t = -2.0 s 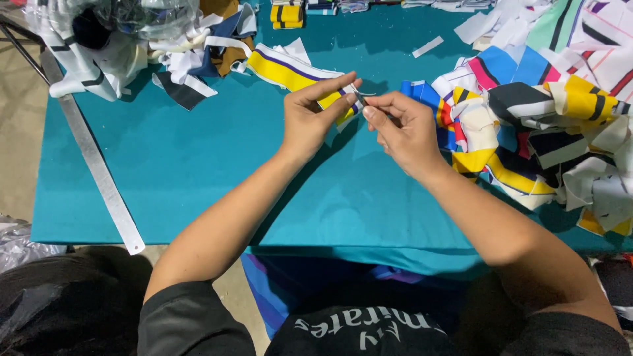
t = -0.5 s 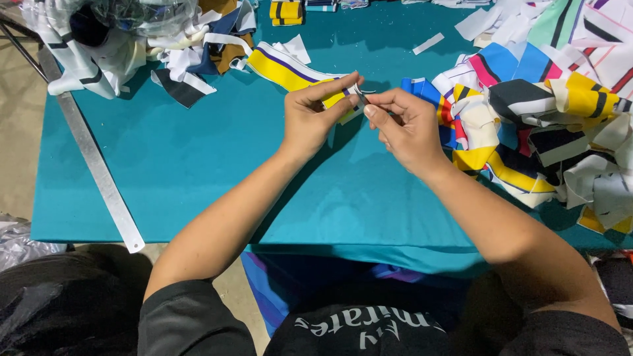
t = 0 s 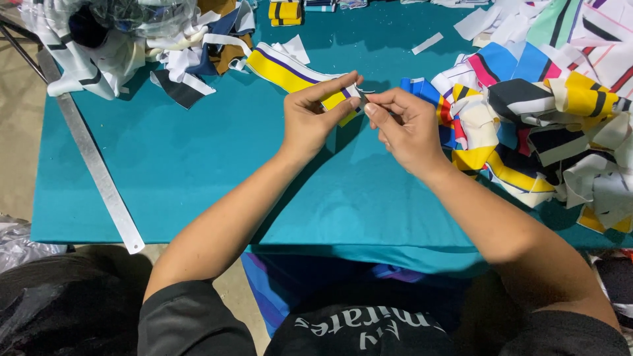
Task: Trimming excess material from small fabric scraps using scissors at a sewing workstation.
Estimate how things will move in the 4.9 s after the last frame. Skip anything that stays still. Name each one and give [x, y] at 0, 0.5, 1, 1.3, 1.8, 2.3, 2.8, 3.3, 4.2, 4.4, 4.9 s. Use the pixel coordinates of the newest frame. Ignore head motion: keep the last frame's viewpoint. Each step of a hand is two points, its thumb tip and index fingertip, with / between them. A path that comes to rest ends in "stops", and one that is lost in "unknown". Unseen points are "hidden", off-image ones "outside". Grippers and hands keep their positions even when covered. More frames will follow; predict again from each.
left hand: [366, 98]/[358, 71] [361, 95]/[358, 73] [365, 100]/[361, 73] [365, 99]/[359, 72] [367, 100]/[361, 73] [364, 94]/[360, 70] [361, 95]/[358, 70] [361, 97]/[359, 71] [352, 90]/[355, 71] [353, 91]/[355, 69] [356, 95]/[354, 68]

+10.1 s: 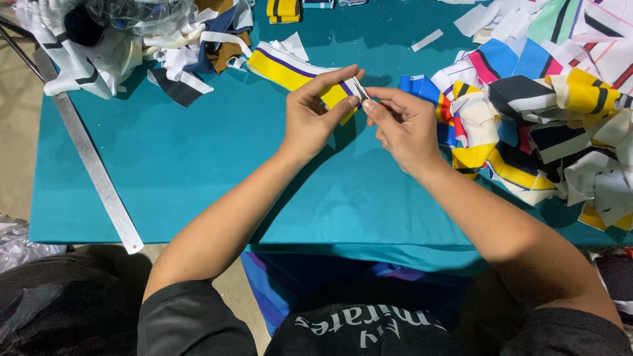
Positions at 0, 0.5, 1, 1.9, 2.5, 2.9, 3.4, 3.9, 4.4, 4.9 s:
red-handled thread snips: [374, 104] [375, 104] [375, 104] [376, 105] [376, 105] [376, 105] [378, 114] stops
left hand: [357, 98]/[355, 70] [356, 97]/[353, 68] [358, 100]/[355, 69] [360, 101]/[358, 70] [361, 103]/[358, 71] [349, 89]/[356, 70] [357, 94]/[356, 68] [358, 94]/[355, 68] [364, 97]/[360, 71] [366, 98]/[361, 71]

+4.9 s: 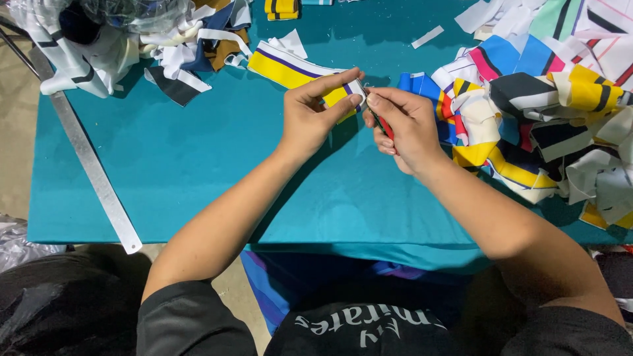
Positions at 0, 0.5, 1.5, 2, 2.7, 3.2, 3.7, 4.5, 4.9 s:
left hand: [365, 97]/[360, 69] [368, 98]/[362, 70] [354, 92]/[356, 75] [356, 92]/[354, 69] [356, 93]/[353, 69] [360, 98]/[357, 72] [359, 96]/[355, 70] [342, 84]/[345, 68] [347, 86]/[347, 67]
right hand: [370, 96]/[361, 92] [371, 97]/[361, 93] [371, 100]/[362, 110] [370, 103]/[356, 97] [370, 103]/[355, 98] [370, 102]/[357, 100] [370, 102]/[357, 98] [381, 92]/[367, 84] [370, 101]/[353, 98]

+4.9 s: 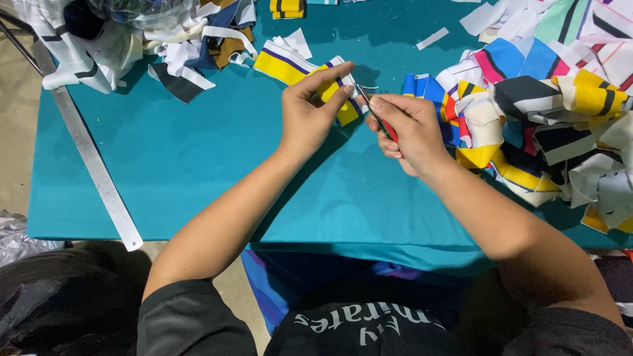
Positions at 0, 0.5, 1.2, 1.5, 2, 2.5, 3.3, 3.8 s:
left hand: [351, 86]/[352, 67] [357, 89]/[357, 68] [356, 89]/[357, 69] [358, 90]/[358, 69] [366, 100]/[364, 73] [367, 99]/[364, 71] [367, 99]/[364, 72] [362, 96]/[363, 74]
right hand: [374, 101]/[357, 98] [374, 100]/[363, 109] [375, 100]/[360, 102] [375, 100]/[364, 111] [374, 101]/[361, 102] stops

